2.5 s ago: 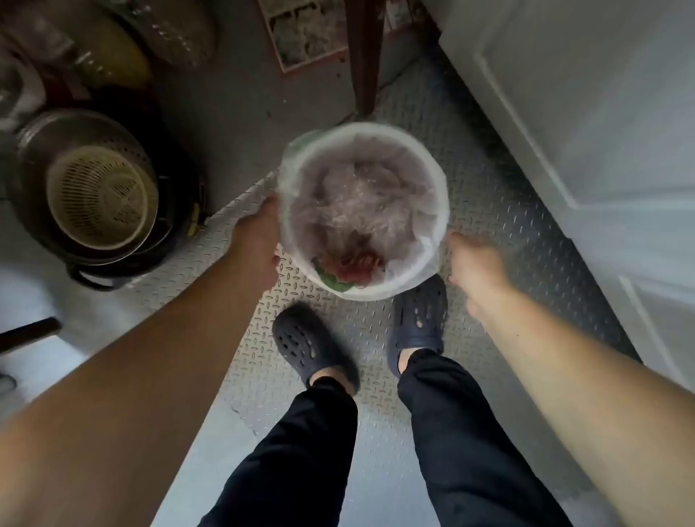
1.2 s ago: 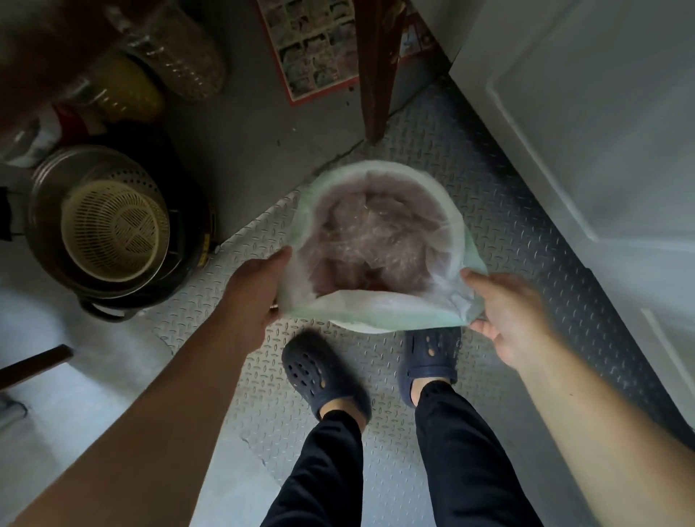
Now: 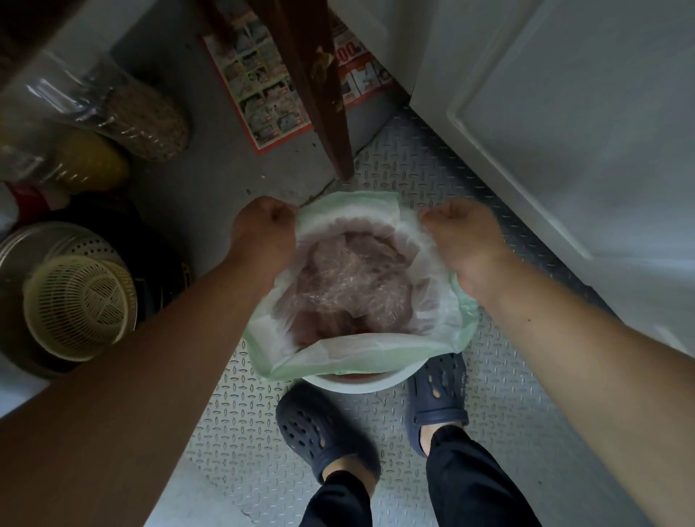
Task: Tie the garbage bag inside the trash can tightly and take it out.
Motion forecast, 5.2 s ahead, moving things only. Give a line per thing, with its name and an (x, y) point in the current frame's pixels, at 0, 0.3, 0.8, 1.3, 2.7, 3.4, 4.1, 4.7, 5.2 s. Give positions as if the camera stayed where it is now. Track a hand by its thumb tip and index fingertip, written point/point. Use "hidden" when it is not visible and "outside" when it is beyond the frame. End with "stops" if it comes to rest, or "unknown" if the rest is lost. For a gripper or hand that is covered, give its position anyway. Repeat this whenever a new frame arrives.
white and green plastic garbage bag: (361, 286) (360, 292) (362, 305) (361, 298) (347, 309) (350, 321) (351, 302) (361, 319) (362, 338)
left hand: (285, 203)/(294, 210) (271, 212)/(279, 223) (244, 206)/(249, 216) (291, 323)/(275, 329) (220, 317)/(226, 351) (198, 337)/(207, 371) (316, 358)/(330, 399) (342, 430)/(353, 433) (316, 459)/(331, 479)
right hand: (422, 217)/(423, 225) (430, 207)/(433, 225) (459, 204)/(457, 217) (425, 298)/(448, 284) (502, 320)/(517, 342) (541, 330)/(562, 356) (358, 227)/(402, 239) (367, 228)/(366, 227) (383, 195)/(380, 202)

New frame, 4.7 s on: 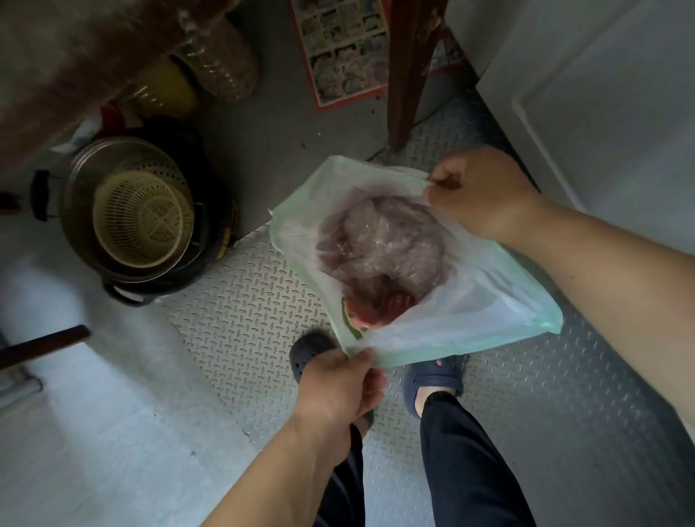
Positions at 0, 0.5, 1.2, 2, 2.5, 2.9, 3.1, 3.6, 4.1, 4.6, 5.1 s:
white and green plastic garbage bag: (402, 266) (403, 278) (404, 275) (418, 238) (408, 267) (418, 259) (409, 251) (394, 271) (396, 269) (390, 273) (384, 288)
left hand: (368, 353)/(377, 358) (346, 368)/(356, 385) (271, 309)/(306, 354) (354, 209)/(355, 191) (290, 208)/(297, 199) (295, 181)/(303, 189) (299, 163)/(307, 171) (352, 167)/(368, 177) (378, 208)/(381, 221) (379, 188)/(381, 201) (409, 191)/(409, 211)
right hand: (426, 186)/(424, 186) (450, 157)/(446, 162) (533, 181)/(526, 177) (455, 279)/(450, 265) (517, 310)/(514, 297) (557, 259)/(554, 254) (542, 224)/(531, 205) (408, 214)/(392, 219) (417, 213)/(410, 220) (393, 207)/(387, 229) (361, 262)/(359, 230)

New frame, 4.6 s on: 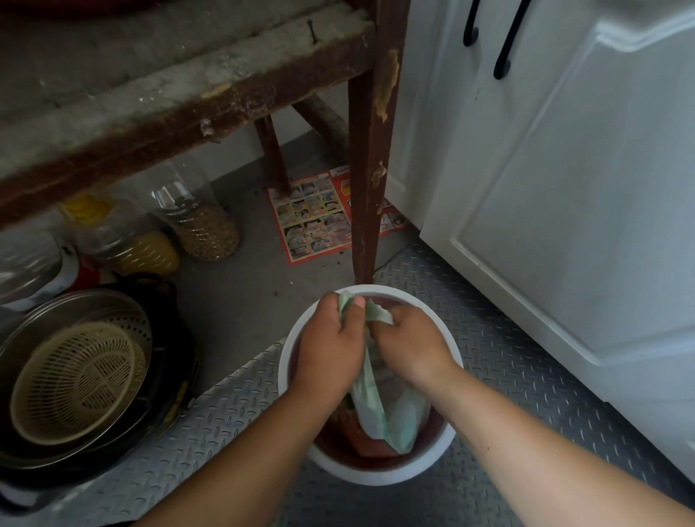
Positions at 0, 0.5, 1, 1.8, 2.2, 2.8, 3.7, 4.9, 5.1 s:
white and green plastic garbage bag: (380, 391) (376, 409) (386, 385) (382, 388) (377, 391) (369, 389) (371, 375) (354, 371) (352, 373)
left hand: (356, 297)/(359, 310) (386, 292)/(388, 315) (404, 346)/(363, 273) (371, 342)/(380, 338) (370, 339)/(380, 337) (373, 320)/(381, 325) (306, 294)/(297, 308) (281, 427)/(284, 451) outside
right hand: (372, 316)/(369, 340) (346, 375)/(340, 345) (381, 296)/(363, 312) (378, 333)/(368, 342) (383, 349)/(397, 330) (390, 339)/(406, 333) (417, 368)/(430, 381) (370, 335)/(354, 335) (380, 326)/(360, 324)

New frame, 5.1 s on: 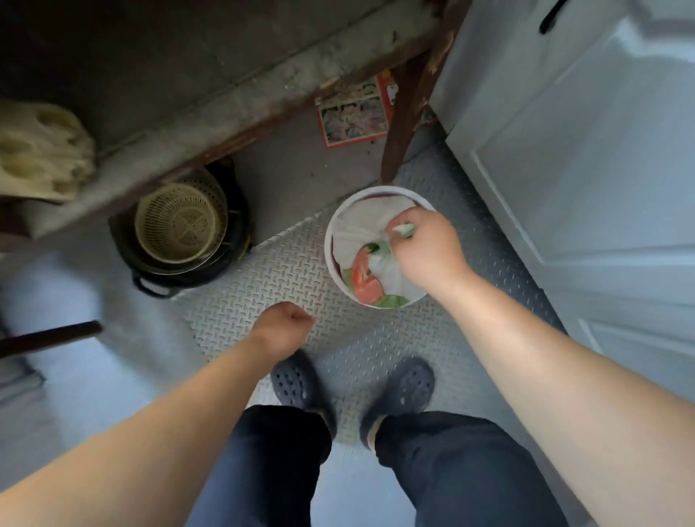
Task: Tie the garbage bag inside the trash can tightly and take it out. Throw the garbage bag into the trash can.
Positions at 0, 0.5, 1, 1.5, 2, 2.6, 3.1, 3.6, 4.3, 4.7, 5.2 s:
white and green plastic garbage bag: (377, 252) (390, 378) (469, 505) outside hidden hidden hidden hidden hidden hidden hidden
left hand: (310, 319)/(308, 328) outside outside unknown
right hand: (398, 229)/(387, 226) (513, 382)/(485, 367) (527, 466)/(513, 497) outside outside unknown

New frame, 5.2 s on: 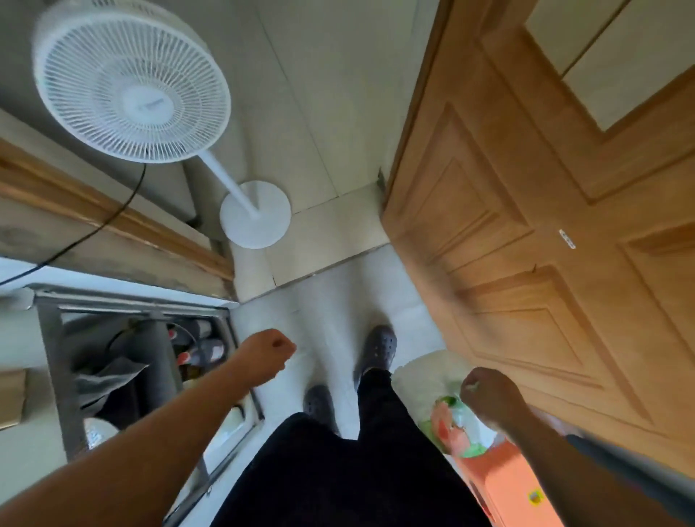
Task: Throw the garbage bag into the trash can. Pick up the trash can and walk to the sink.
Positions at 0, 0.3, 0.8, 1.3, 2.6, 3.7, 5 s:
white and green plastic garbage bag: (440, 402) (412, 294) (374, 245) (373, 247) (359, 229) hidden hidden
left hand: (289, 351)/(286, 362) (313, 342)/(312, 350) (311, 309)/(311, 318) (314, 300)/(314, 304) (261, 341)/(265, 354) outside outside
right hand: (470, 392)/(463, 396) (435, 312)/(426, 315) (401, 251)/(396, 251) (391, 257)/(392, 254) (392, 290)/(403, 291) outside outside

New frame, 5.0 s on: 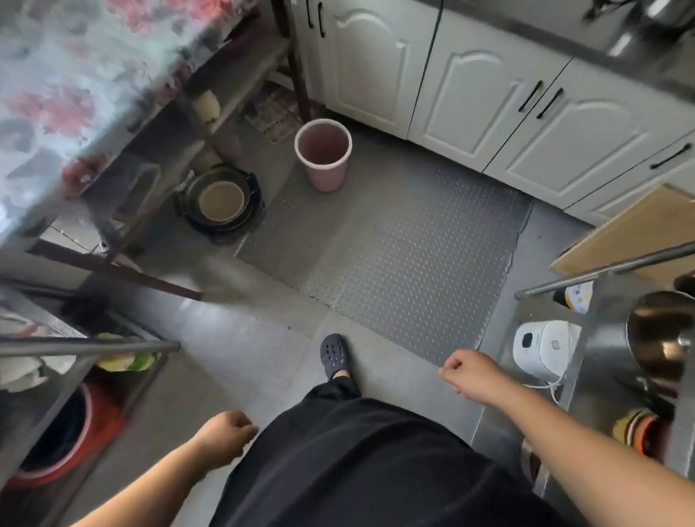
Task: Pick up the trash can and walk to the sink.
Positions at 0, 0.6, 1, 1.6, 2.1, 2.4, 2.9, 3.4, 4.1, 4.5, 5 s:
pink trash can with white rim: (324, 153) (324, 153) (324, 153) (324, 153) (322, 155) (325, 150) (333, 106) (323, 79) (258, 217) (202, 266) (81, 367)
left hand: (251, 432)/(247, 442) (310, 197)/(307, 207) (335, 160)/(336, 165) (295, 136)/(298, 136) (302, 158)/(304, 162) (304, 154)/(306, 154) (302, 104)/(309, 108) (292, 85)/(307, 88) (239, 278)/(271, 267) (190, 336)/(215, 318) (77, 448)/(100, 420)
right hand: (444, 372)/(453, 382) (487, 248)/(495, 243) (449, 103)/(452, 107) (359, 105)/(361, 110) (337, 135)/(339, 135) (343, 129)/(341, 130) (357, 74)/(359, 74) (313, 14)/(337, 34) (208, 149)/(249, 149) (129, 212)/(172, 200) outside/(5, 306)

